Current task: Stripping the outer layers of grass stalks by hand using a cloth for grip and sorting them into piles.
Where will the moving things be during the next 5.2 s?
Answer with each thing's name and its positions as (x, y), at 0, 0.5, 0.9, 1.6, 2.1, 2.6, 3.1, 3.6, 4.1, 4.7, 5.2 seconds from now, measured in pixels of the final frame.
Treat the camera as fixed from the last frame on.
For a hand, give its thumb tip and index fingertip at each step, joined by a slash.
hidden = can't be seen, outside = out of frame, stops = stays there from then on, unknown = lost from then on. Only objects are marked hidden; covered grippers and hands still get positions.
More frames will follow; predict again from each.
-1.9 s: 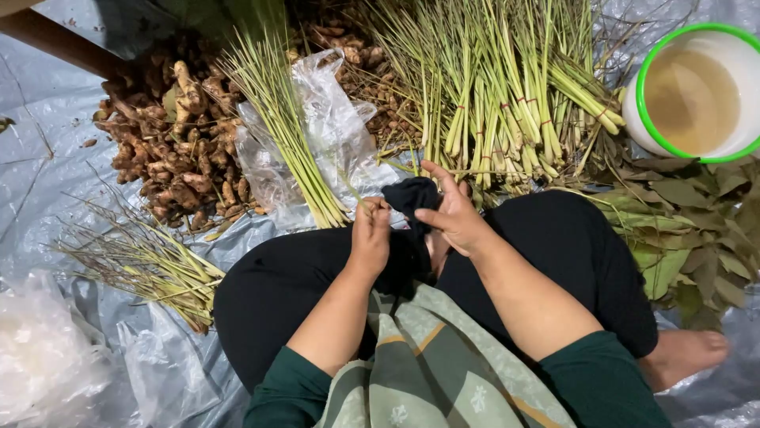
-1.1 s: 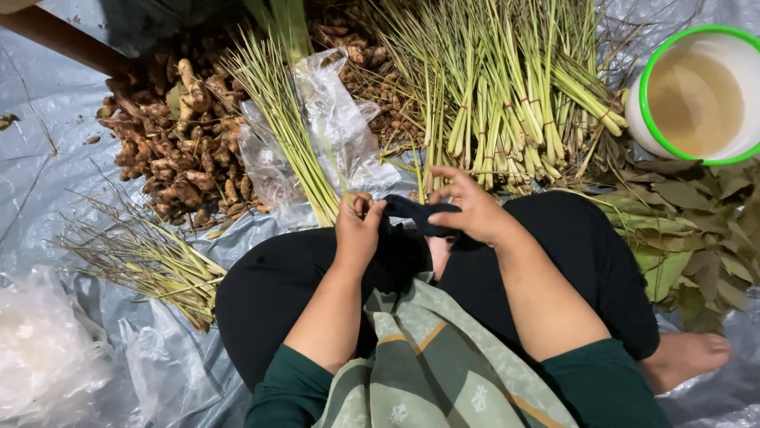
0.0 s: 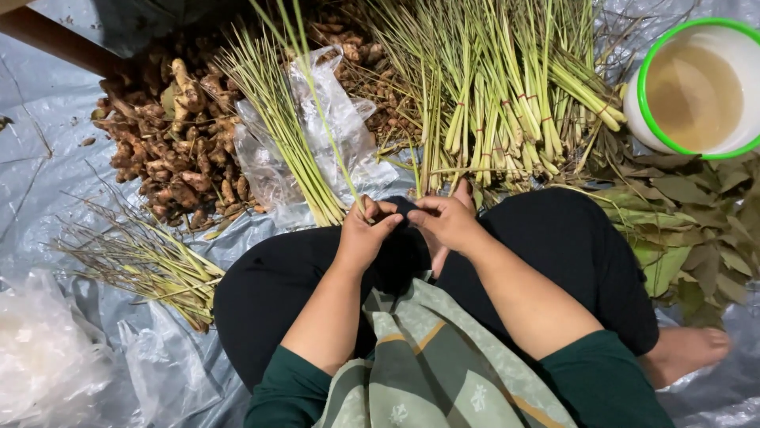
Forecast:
black cloth: (401, 214) (407, 205) (406, 210) (421, 193) (409, 214) (415, 206) (473, 177) (428, 194) (440, 186) (410, 209) (402, 220)
thin lemongrass stalk: (318, 107) (316, 111) (336, 110) (363, 108) (409, 126) (440, 127) (500, 160) (460, 140) (474, 149) (433, 130) (334, 131)
left hand: (401, 217)/(371, 219) (397, 214)/(367, 219) (408, 222)/(372, 221) (391, 215)/(397, 221) (414, 224)/(411, 219) (419, 230)/(415, 225) (425, 253)/(424, 251) (414, 232)/(409, 215) (417, 235)/(414, 232) (415, 225)/(409, 226) (390, 210)/(389, 205)
right hand: (411, 216)/(413, 215) (421, 202)/(419, 174) (415, 209)/(415, 203) (430, 192)/(430, 184) (428, 199)/(419, 207) (418, 204)/(420, 202) (503, 149)/(503, 155) (434, 184)/(440, 181) (446, 172)/(452, 179) (413, 212)/(418, 207) (396, 234)/(398, 223)

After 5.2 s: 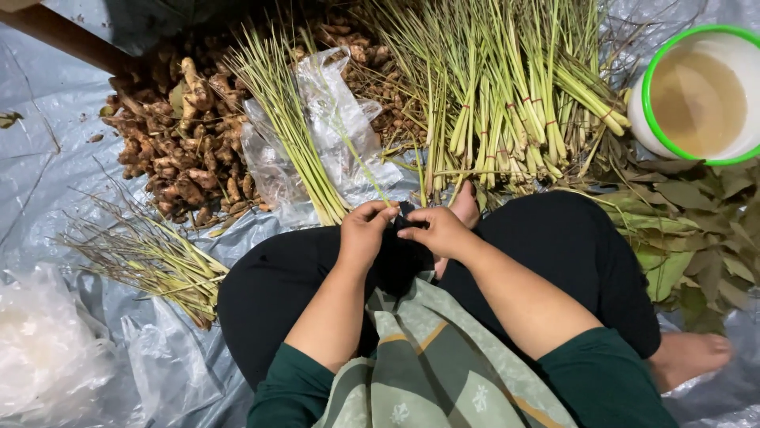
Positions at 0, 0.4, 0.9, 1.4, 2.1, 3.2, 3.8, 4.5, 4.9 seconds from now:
black cloth: (406, 221) (409, 223) (405, 206) (407, 202) (416, 208) (443, 199) (479, 185) (438, 193) (427, 206)
thin lemongrass stalk: (342, 131) (301, 154) (429, 158) (429, 153) (436, 165) (466, 173) (492, 177) (435, 169) (442, 178)
left hand: (395, 211)/(394, 205) (355, 195)/(359, 186) (412, 226)/(409, 219) (409, 223)/(407, 217) (409, 222)/(408, 216) (422, 243)/(418, 238) (414, 257)/(415, 250) (402, 234)/(406, 230) (413, 237)/(414, 236)
right hand: (400, 235)/(403, 224) (409, 229)/(414, 217) (419, 215)/(417, 212) (414, 211)/(412, 201) (419, 209)/(420, 214) (457, 172)/(451, 176) (523, 144)/(509, 151) (469, 170)/(450, 170) (424, 201)/(428, 200)

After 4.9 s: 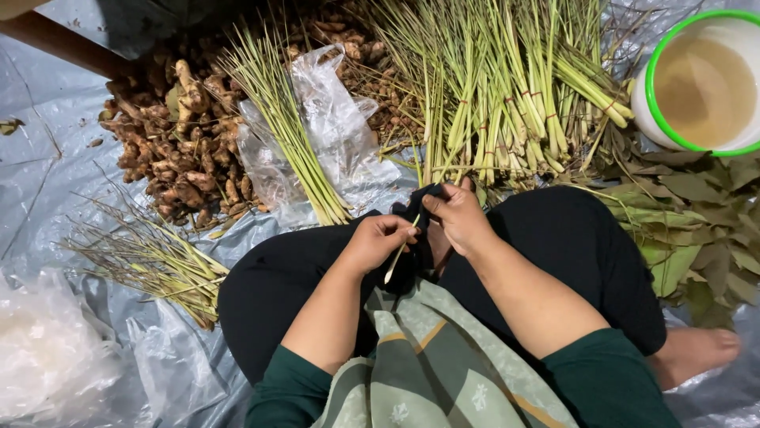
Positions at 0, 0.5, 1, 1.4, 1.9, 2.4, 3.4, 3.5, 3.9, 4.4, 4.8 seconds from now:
black cloth: (426, 201) (458, 186) (486, 171) (510, 164) (484, 171) (509, 165) (400, 251) (411, 248) (421, 236) (431, 232) (445, 196)
thin lemongrass stalk: (442, 172) (464, 182) (478, 186) (367, 156) (281, 140) hidden hidden hidden hidden hidden hidden
thick lemongrass stalk: hidden hidden hidden hidden hidden hidden hidden hidden (452, 84) (314, 102) (302, 127)
left hand: (414, 233)/(414, 231) (419, 250)/(421, 249) (415, 255)/(417, 256) (370, 225)/(371, 217) (306, 188)/(298, 180) (303, 186)/(293, 181) (442, 167)/(441, 162) (456, 159)/(453, 153) (452, 150)/(445, 149) (369, 200)/(377, 183) (365, 200)/(370, 183)
right hand: (423, 196)/(427, 195) (481, 159)/(477, 169) (525, 134)/(521, 154) (572, 133)/(551, 139) (529, 134)/(512, 148) (567, 136)/(548, 144) (404, 256)/(422, 256) (408, 251)/(421, 253) (421, 229)/(429, 236) (417, 217)/(418, 218) (456, 161)/(453, 174)

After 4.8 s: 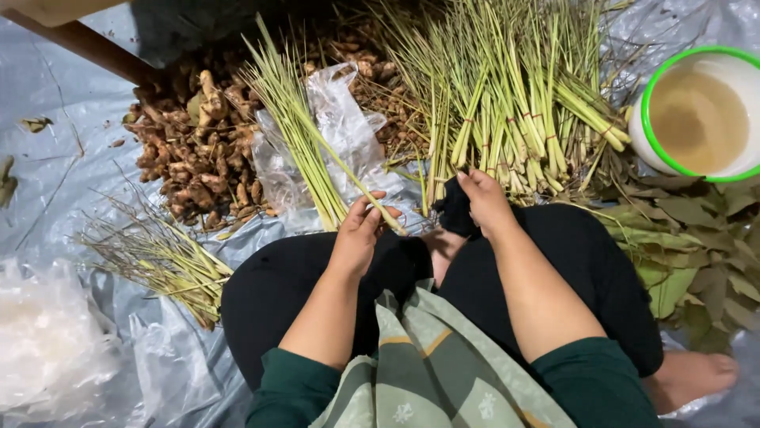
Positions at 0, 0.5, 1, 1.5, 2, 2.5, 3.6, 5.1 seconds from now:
black cloth: (452, 208) (426, 229) (421, 241) (421, 243) (424, 229) (433, 240) (390, 198) (410, 206)
thick lemongrass stalk: (318, 138) (313, 136) (316, 136) (294, 153) (283, 179) (310, 171) (438, 118) (454, 124)
left hand: (376, 210)/(382, 193) (395, 214)/(391, 196) (393, 216)/(387, 190) (390, 215)/(385, 187) (389, 213)/(382, 198) (389, 213)/(382, 196) (416, 229)/(405, 217) (416, 233)/(406, 228)
right hand: (464, 174)/(461, 186) (405, 228)/(408, 221) (412, 207)/(415, 214) (399, 227)/(400, 219) (401, 221)/(404, 215) (436, 191)/(439, 201) (410, 208)/(412, 203) (417, 199)/(413, 208)

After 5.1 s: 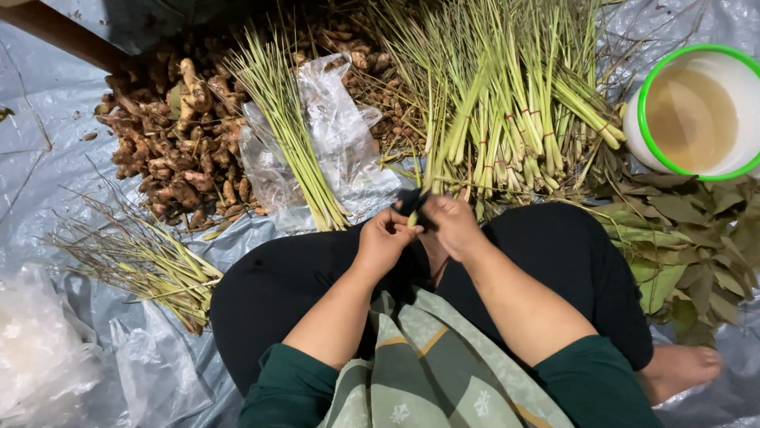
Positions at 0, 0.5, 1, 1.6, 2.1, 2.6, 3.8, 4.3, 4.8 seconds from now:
black cloth: (413, 203) (416, 202) (448, 186) (420, 206) (455, 185) (416, 211) (471, 201) stops
thick lemongrass stalk: (460, 121) (465, 122) (492, 145) (474, 129) (499, 148) (443, 121) (488, 138) (493, 141) (496, 143)
left hand: (418, 230)/(408, 225) (417, 229)/(409, 223) (428, 241)/(417, 235) (413, 230)/(407, 225) (429, 243)/(420, 235) (414, 232)/(415, 230) (420, 238)/(423, 235) stops
right hand: (421, 197)/(416, 206) (424, 198)/(425, 211) (473, 163)/(466, 173) (422, 201)/(420, 202) (480, 163)/(475, 166) (408, 208)/(412, 207) (480, 162)/(481, 153) (483, 166)/(481, 167) (482, 164)/(474, 166)

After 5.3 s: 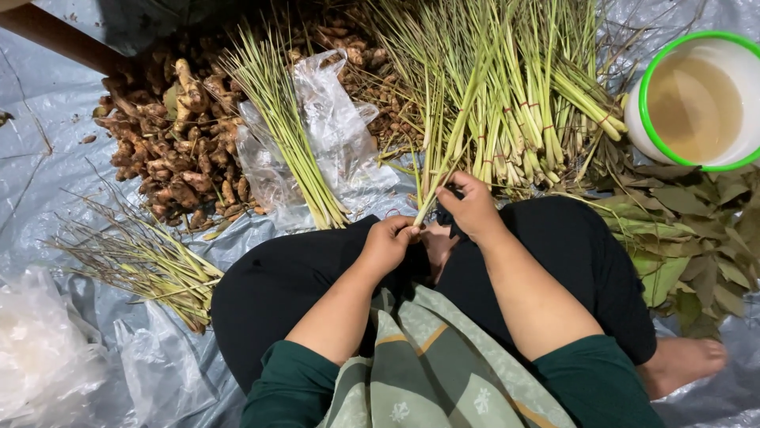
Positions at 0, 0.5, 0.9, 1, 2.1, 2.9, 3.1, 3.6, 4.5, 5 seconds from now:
black cloth: (446, 209) (429, 213) (429, 209) (441, 199) (427, 222) (451, 194) (450, 183) (413, 197) (420, 208) (457, 179)
thick lemongrass stalk: (461, 121) (414, 116) (361, 133) (317, 154) (278, 197) (329, 141) (343, 122) (448, 117) (456, 120) (491, 139)
left hand: (419, 230)/(421, 227) (411, 229)/(414, 227) (401, 211)/(395, 208) (403, 209)/(400, 210) (386, 203)/(381, 201) (377, 197)/(373, 174) (407, 219)/(397, 184) (409, 217)/(407, 207) (415, 223)/(414, 220) (426, 255)/(426, 251)
right hand: (437, 193)/(436, 189) (410, 207)/(416, 210) (417, 208)/(424, 203) (409, 207)/(416, 204) (414, 197)/(414, 193) (465, 170)/(468, 156) (478, 160)/(473, 145) (415, 197)/(408, 174) (420, 194)/(414, 203) (478, 154)/(462, 163)

